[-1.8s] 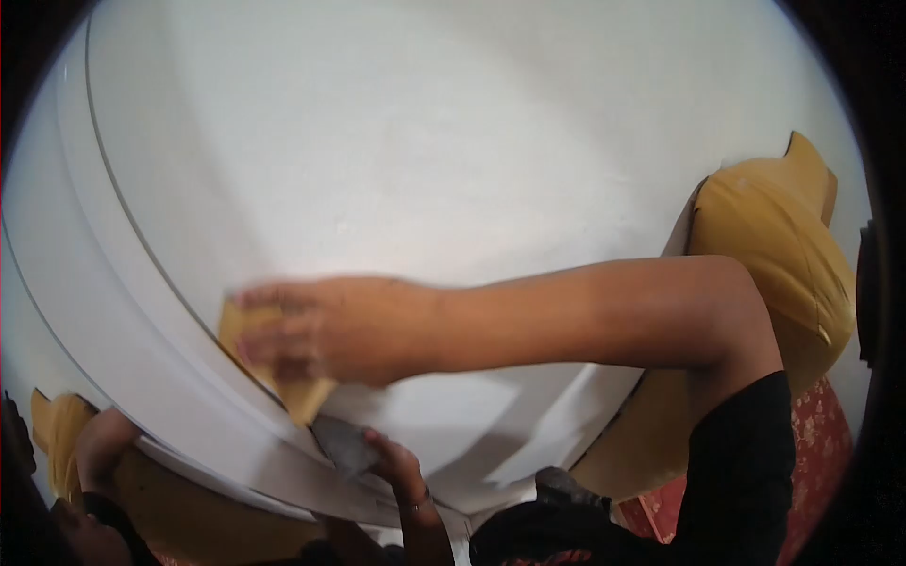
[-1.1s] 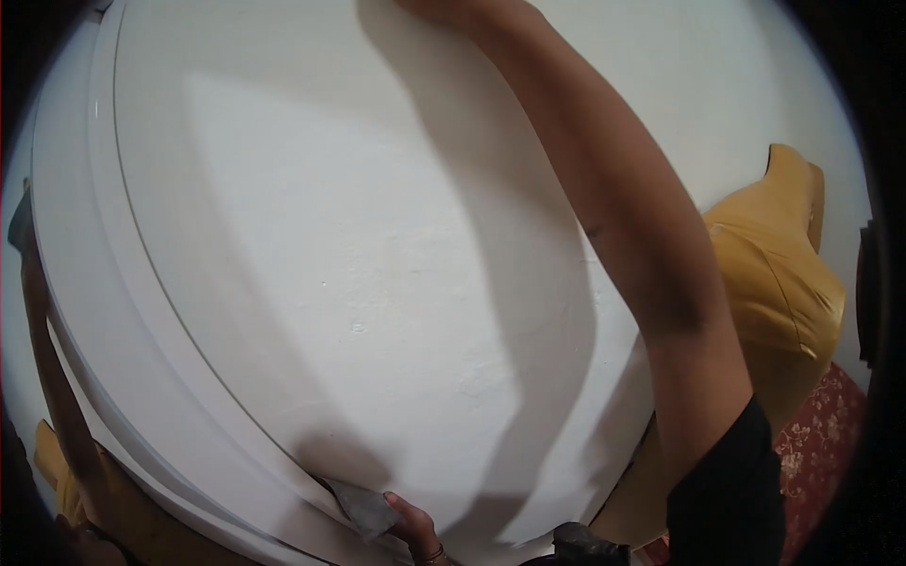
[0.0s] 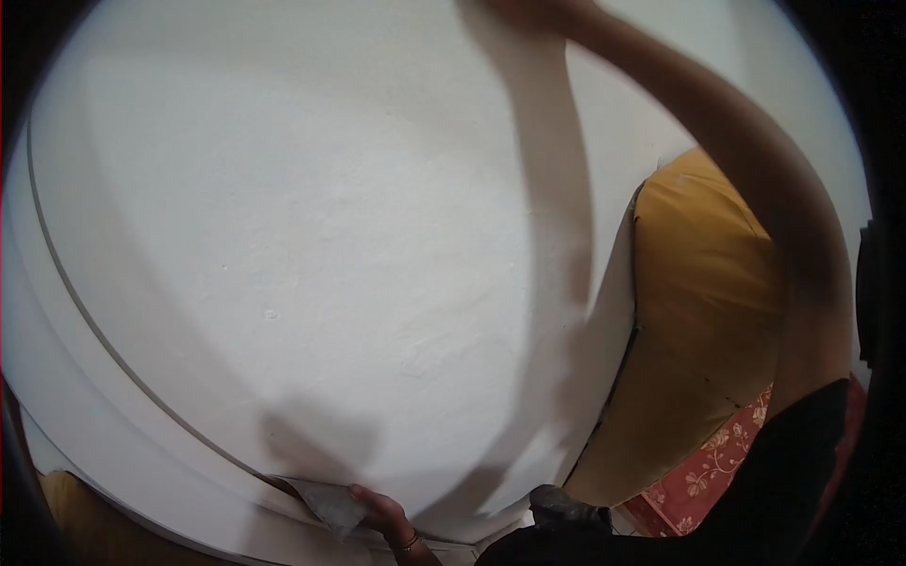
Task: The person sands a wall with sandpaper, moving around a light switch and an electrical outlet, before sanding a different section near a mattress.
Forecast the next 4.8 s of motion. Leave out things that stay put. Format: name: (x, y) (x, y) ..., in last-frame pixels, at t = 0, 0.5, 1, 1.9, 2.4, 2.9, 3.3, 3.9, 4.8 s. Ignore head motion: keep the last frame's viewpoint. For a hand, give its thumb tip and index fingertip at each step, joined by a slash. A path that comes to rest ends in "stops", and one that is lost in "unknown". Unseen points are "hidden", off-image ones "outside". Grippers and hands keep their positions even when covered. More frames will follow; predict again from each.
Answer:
yellow-backed gray sandpaper sheet: hidden hidden hidden outside (349, 49) (359, 150) (373, 238) outside outside
yellow-backed gray sandpaper sheet: (326, 504) (336, 504) (337, 501) (340, 498) (340, 499) (340, 502) (335, 500) (326, 487) (338, 489)
right hand: outside outside outside outside outside outside (456, 175)/(384, 157) outside outside

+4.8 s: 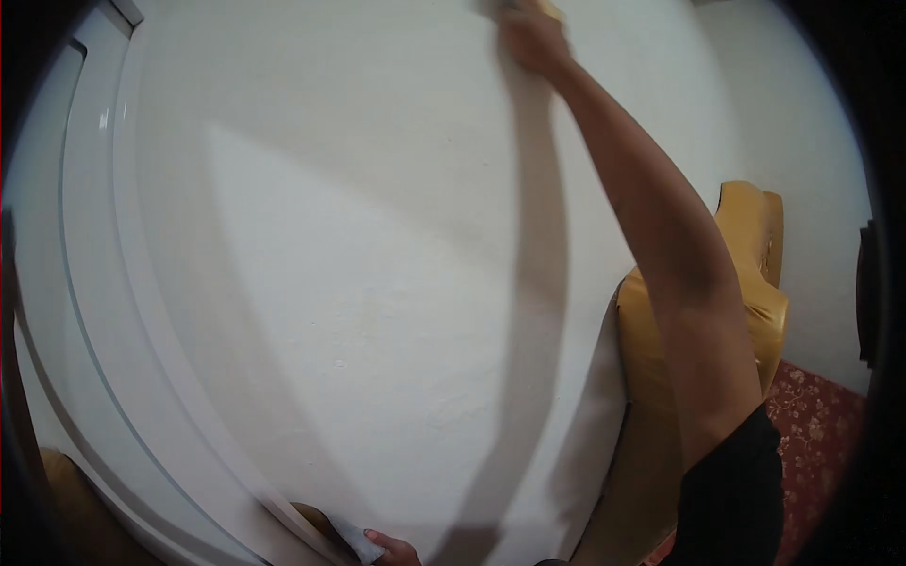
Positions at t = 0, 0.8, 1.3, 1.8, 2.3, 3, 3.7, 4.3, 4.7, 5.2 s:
yellow-backed gray sandpaper sheet: (527, 10) (644, 99) (275, 81) (220, 147) (578, 117) (468, 154) (350, 442) (447, 409) (609, 398) (623, 389)
yellow-backed gray sandpaper sheet: (344, 535) (331, 532) (317, 542) (289, 491) (298, 501) (296, 506) (295, 514) (298, 513) (328, 557) (301, 530)
left hand: (367, 528)/(345, 525) (365, 522)/(345, 520) (339, 528)/(317, 531) (328, 486)/(299, 489) (333, 496)/(306, 492) (334, 504)/(303, 498) (331, 516)/(303, 510) (334, 509)/(284, 499) (369, 541)/(335, 538) (346, 526)/(314, 522)
right hand: (508, 25)/(503, 18) (616, 95)/(618, 94) (310, 137)/(308, 122) (241, 190)/(222, 160) (546, 148)/(541, 143) (459, 225)/(457, 172) (403, 460)/(375, 453) (509, 430)/(483, 413) (588, 436)/(602, 407) (588, 416)/(625, 393)

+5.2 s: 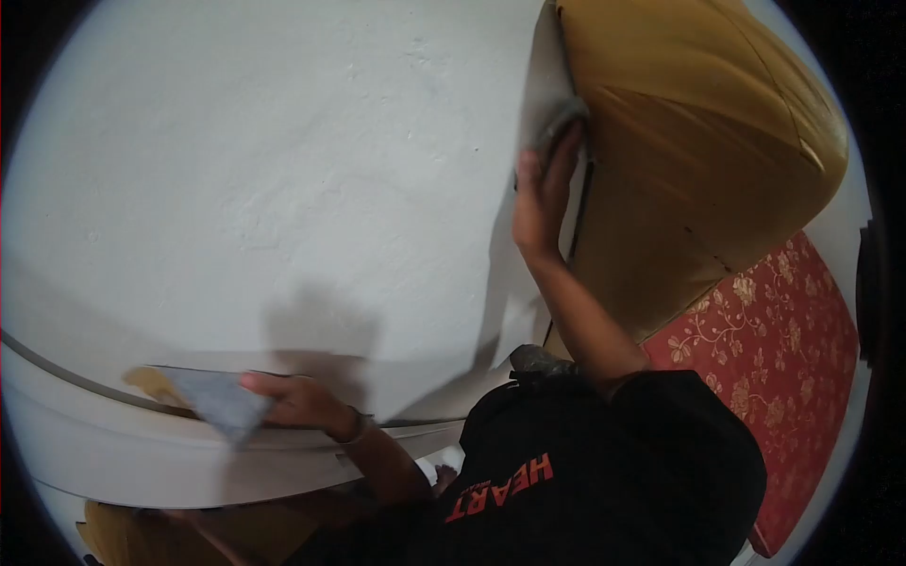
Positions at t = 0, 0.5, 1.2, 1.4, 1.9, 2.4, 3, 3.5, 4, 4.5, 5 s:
yellow-backed gray sandpaper sheet: (561, 125) (496, 176) (509, 143) (380, 270) (210, 175) (429, 190) (552, 217) (571, 208) (488, 198) (454, 137) (478, 107)
yellow-backed gray sandpaper sheet: (210, 399) (201, 385) (229, 388) (271, 362) (247, 418) (251, 419) (294, 399) (272, 402) (268, 411) (271, 391) (281, 409)
left hand: (246, 374)/(223, 381) (245, 370)/(205, 393) (268, 369)/(229, 372) (328, 347)/(283, 342) (270, 389)/(261, 385) (273, 397)/(270, 387) (325, 375)/(295, 391) (303, 381)/(277, 385) (302, 391)/(296, 390) (327, 379)/(307, 377) (327, 381)/(319, 378)
right hand: (512, 160)/(566, 133) (461, 207)/(491, 158) (482, 174)/(491, 124) (392, 305)/(349, 305) (243, 235)/(209, 212) (284, 5)/outside (523, 237)/(538, 205) (538, 216)/(537, 227) (466, 245)/(466, 201) (440, 195)/(429, 134) (445, 180)/(447, 116)

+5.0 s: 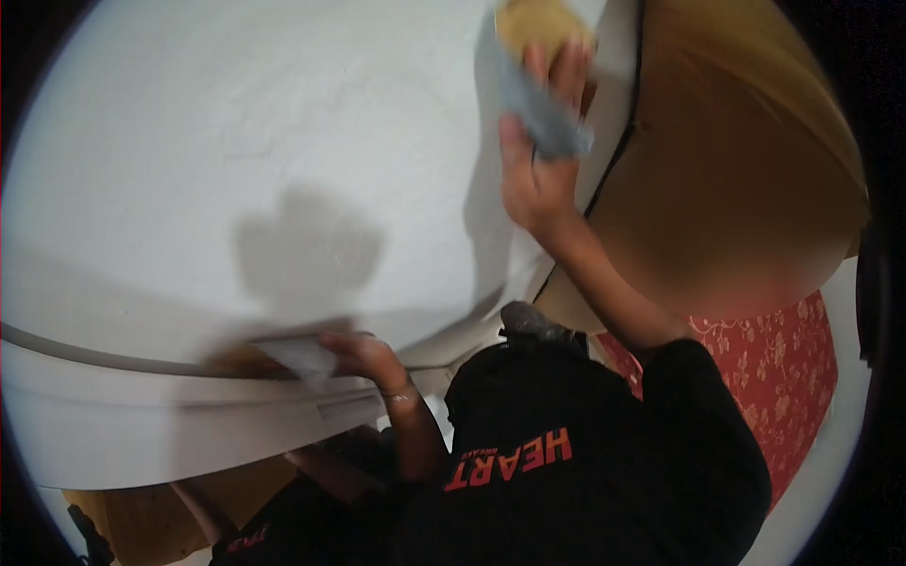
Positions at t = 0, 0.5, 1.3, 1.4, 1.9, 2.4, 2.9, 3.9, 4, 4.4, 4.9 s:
yellow-backed gray sandpaper sheet: (542, 74) (574, 114) (580, 198) (571, 237) (577, 194) (539, 266) (533, 272) (505, 281) (503, 257) (571, 267) (569, 212)
yellow-backed gray sandpaper sheet: (280, 359) (280, 365) (349, 352) (368, 367) (312, 370) (392, 357) (414, 351) (397, 344) (373, 339) (302, 382) (316, 438)
left hand: (330, 332)/(320, 327) (319, 342)/(320, 328) (381, 336)/(382, 341) (388, 350)/(404, 356) (349, 346)/(337, 348) (401, 353)/(400, 357) (417, 345)/(410, 354) (396, 341)/(392, 347) (366, 338)/(369, 346) (334, 385)/(346, 389) (359, 412)/(320, 405)
right hand: (491, 143)/(508, 77) (534, 167)/(536, 123) (557, 206)/(561, 196) (563, 218)/(561, 215) (582, 193)/(566, 197) (541, 261)/(547, 262) (532, 263)/(531, 248) (498, 274)/(501, 263) (508, 240)/(510, 236) (562, 286)/(565, 264) (538, 237)/(559, 195)

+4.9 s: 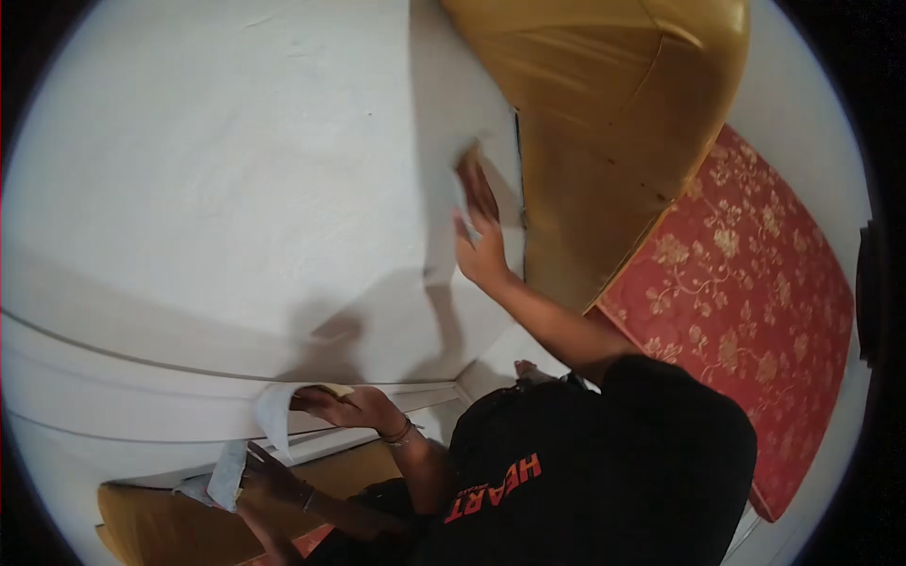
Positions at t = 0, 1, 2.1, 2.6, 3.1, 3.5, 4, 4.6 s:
yellow-backed gray sandpaper sheet: (471, 184) (509, 236) (479, 238) (432, 271) (403, 288) (381, 316) (380, 327) (396, 345)
yellow-backed gray sandpaper sheet: (287, 409) (274, 336) (276, 349) (272, 348) (272, 347) (268, 346) (227, 334) (198, 364)
left hand: (322, 384)/(289, 380) (301, 344)/(274, 331) (304, 341)/(272, 343) (304, 342)/(273, 344) (304, 341)/(271, 343) (305, 344)/(275, 345) (261, 349)/(241, 351) (226, 380)/(217, 387)
right hand: (452, 213)/(455, 171) (492, 226)/(483, 227) (449, 243)/(476, 224) (430, 289)/(414, 263) (406, 306)/(382, 281) (404, 323)/(371, 320) (392, 335)/(363, 330) (407, 354)/(386, 354)

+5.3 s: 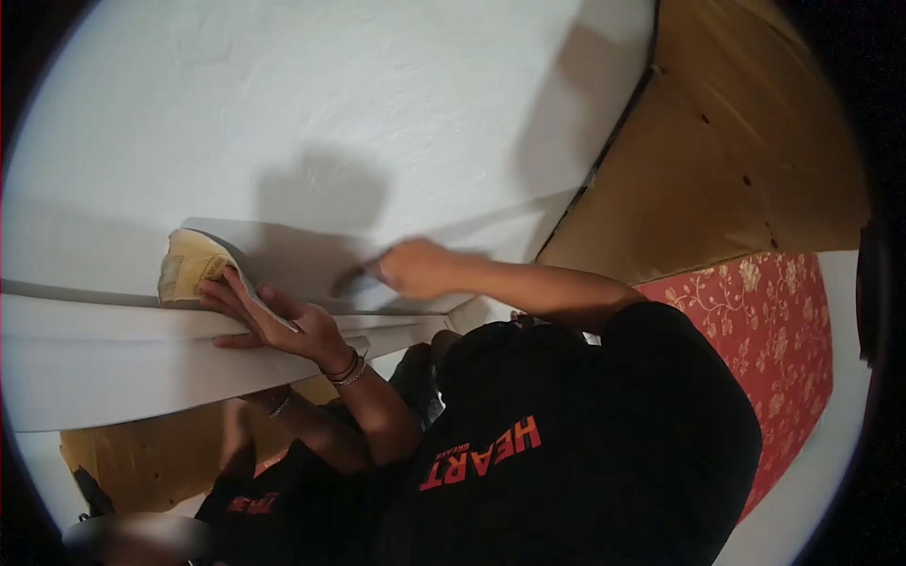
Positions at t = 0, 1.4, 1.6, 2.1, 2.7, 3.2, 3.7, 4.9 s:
yellow-backed gray sandpaper sheet: (361, 277) (456, 269) (466, 258) (430, 224) (497, 208) (516, 207) (534, 217) (574, 188)
yellow-backed gray sandpaper sheet: (210, 269) hidden (309, 277) (314, 281) (330, 290) (332, 290) (332, 291) (278, 289)
right hand: (392, 280)/(394, 277) (454, 266)/(470, 271) (460, 249)/(477, 254) (447, 194)/(447, 215) (501, 188)/(511, 204) (524, 183)/(522, 190) (530, 210)/(540, 214) (568, 181)/(568, 182)

